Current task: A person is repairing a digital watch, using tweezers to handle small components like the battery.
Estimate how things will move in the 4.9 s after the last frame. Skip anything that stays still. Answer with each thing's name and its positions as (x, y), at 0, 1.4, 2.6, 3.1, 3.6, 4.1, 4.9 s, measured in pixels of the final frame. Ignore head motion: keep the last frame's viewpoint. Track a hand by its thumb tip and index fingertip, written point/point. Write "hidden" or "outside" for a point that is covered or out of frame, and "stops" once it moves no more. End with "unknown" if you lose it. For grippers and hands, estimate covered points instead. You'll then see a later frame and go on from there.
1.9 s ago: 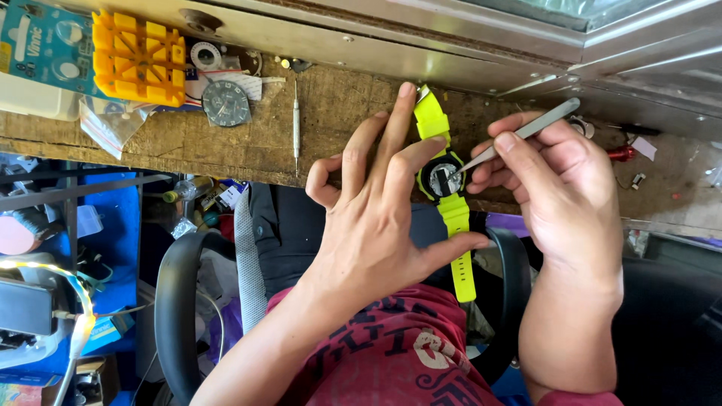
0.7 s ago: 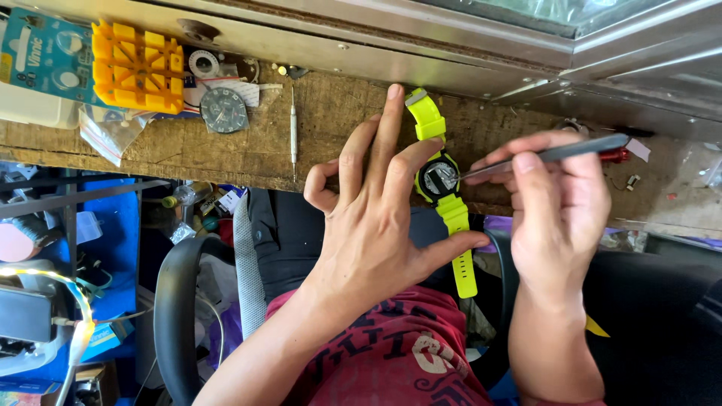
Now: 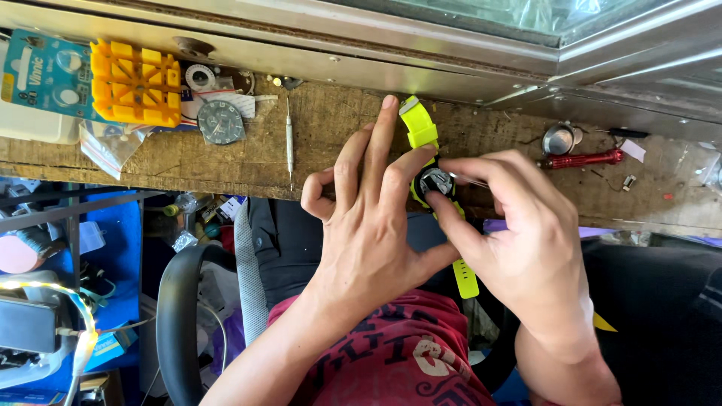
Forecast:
metal tweezers: (472, 179) (474, 181) (465, 199) (466, 203) (468, 180) (469, 174) (467, 173)
left hand: (461, 230)/(429, 150) (445, 222)/(429, 153) (458, 223)/(429, 151) (473, 226)/(426, 151) (461, 227)/(429, 150) (440, 214)/(431, 153) (434, 216)/(431, 154)
right hand: (437, 190)/(446, 168) (439, 187)/(451, 169) (438, 195)/(444, 178) (453, 195)/(441, 187) (435, 193)/(452, 179) (438, 196)/(458, 189) (441, 195)/(462, 184)

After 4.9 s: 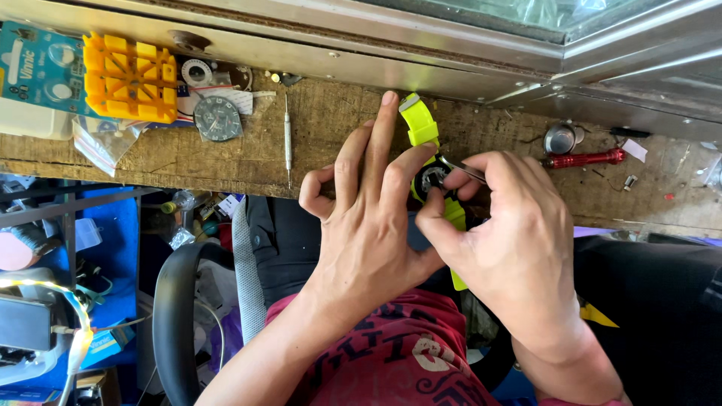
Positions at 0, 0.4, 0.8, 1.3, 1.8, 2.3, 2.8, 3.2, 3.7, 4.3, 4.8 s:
metal tweezers: (468, 171) (462, 169) (461, 170) (463, 168) (468, 176) (473, 181) (468, 176) (480, 172) (486, 173) (578, 175) (506, 172)
left hand: (435, 216)/(432, 153) (435, 216)/(430, 153) (441, 220)/(430, 153) (431, 215)/(431, 152) (423, 191)/(429, 156) (421, 188)/(431, 158) (427, 195)/(429, 153) (463, 220)/(424, 170) (473, 225)/(435, 172) (471, 221)/(441, 177) (464, 222)/(433, 184)
right hand: (442, 194)/(463, 183) (440, 192)/(456, 183) (441, 191)/(455, 184) (443, 188)/(458, 178) (449, 194)/(459, 181) (444, 193)/(461, 184) (444, 189)/(460, 172) (439, 192)/(462, 175) (441, 187)/(460, 178) (570, 170)/(508, 161) (455, 169)/(459, 161)

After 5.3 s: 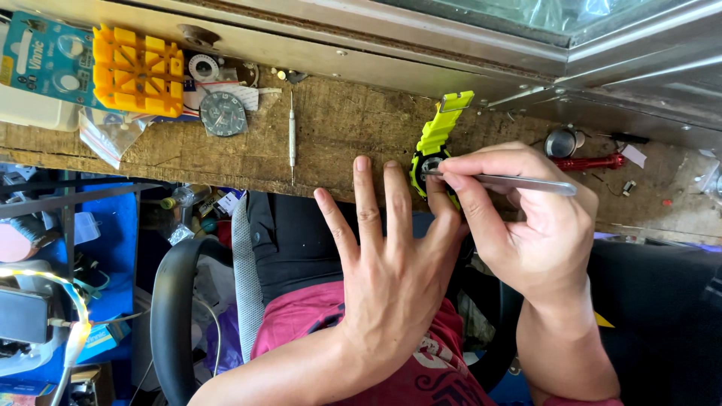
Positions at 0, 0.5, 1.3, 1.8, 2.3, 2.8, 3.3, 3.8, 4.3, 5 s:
metal tweezers: (502, 180) (497, 188) (491, 177) (510, 174) (505, 174) (496, 159) (520, 167) (513, 157) (502, 163) (505, 169)
left hand: (453, 222)/(434, 184) (443, 223)/(436, 183) (442, 230)/(444, 175) (433, 224)/(437, 182) (436, 225)/(438, 182) (435, 225)/(439, 185) (437, 223)/(438, 185) (433, 225)/(438, 185) stops
right hand: (458, 171)/(454, 165) (451, 173)/(449, 167) (451, 168)/(455, 160) (464, 166)/(458, 156) (461, 164)/(456, 158) (450, 161)/(449, 153) (472, 162)/(468, 154) (460, 157)/(456, 152) (454, 161)/(454, 155) (459, 168)/(456, 158)

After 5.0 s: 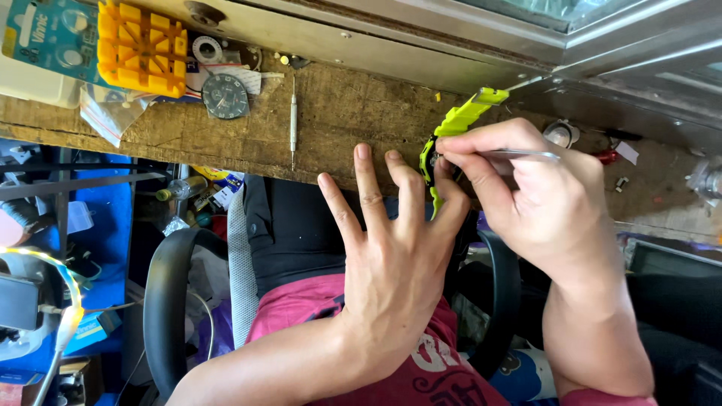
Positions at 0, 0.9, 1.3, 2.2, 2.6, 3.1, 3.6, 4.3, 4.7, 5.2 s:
neon yellow digital watch: (440, 160) (439, 159) (446, 157) (453, 158) (457, 159) (456, 160) (458, 159) (463, 163) (469, 162) (473, 166)
metal tweezers: (502, 153) (518, 162) (562, 157) (551, 176) (558, 177) (558, 183) (553, 188) (580, 192) (642, 157) (601, 136)
left hand: (434, 215)/(439, 173) (436, 213)/(440, 165) (444, 212)/(443, 159) (454, 216)/(455, 158) (457, 217)/(458, 158) (459, 219)/(457, 159) (462, 219)/(455, 158) (462, 221)/(460, 162) (479, 223)/(466, 157) (474, 203)/(465, 172)
right hand: (458, 152)/(454, 143) (469, 151)/(474, 151) (521, 147)/(534, 141) (508, 165)/(519, 161) (518, 167)/(520, 160) (513, 171)/(521, 168) (508, 178)/(512, 172) (542, 179)/(539, 171) (621, 154)/(615, 144) (557, 147)/(591, 131)

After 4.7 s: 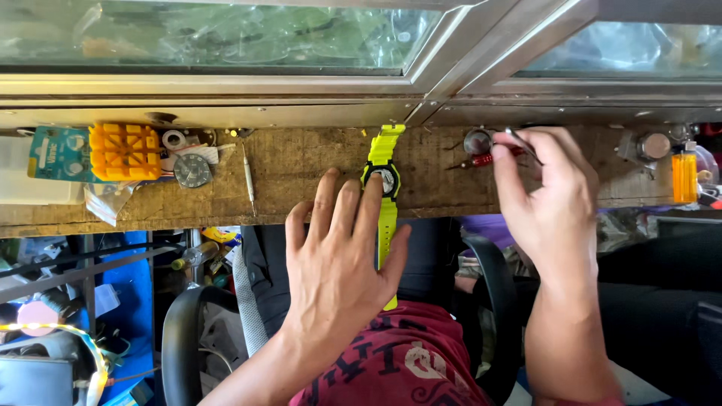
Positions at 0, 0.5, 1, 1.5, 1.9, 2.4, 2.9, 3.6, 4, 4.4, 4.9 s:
metal tweezers: (523, 145) (502, 135) (506, 138) (508, 137) (518, 146) (445, 177) (443, 159) (425, 159) (422, 162) (423, 159) (427, 143)
round metal watch case back: (477, 142) (475, 141) (474, 140) (476, 136) (477, 141) (406, 184) (399, 178) (389, 182) stops
left hand: (404, 228)/(377, 177) (394, 212)/(381, 189) (397, 220)/(379, 185) (402, 222)/(381, 177) (403, 214)/(380, 197) (403, 215)/(373, 162) (402, 213)/(373, 163) (401, 211)/(378, 160) (399, 209)/(384, 171) (402, 208)/(384, 180) (402, 205)/(379, 182)
right hand: (507, 147)/(502, 140) (470, 151)/(494, 133) (471, 154)/(496, 132) (476, 142)/(496, 133) (487, 142)/(495, 125) (415, 190)/(421, 155) (416, 173)/(416, 165) (399, 169)/(400, 170) (394, 171)/(407, 170) (395, 164)/(404, 173) (390, 161)/(392, 149)

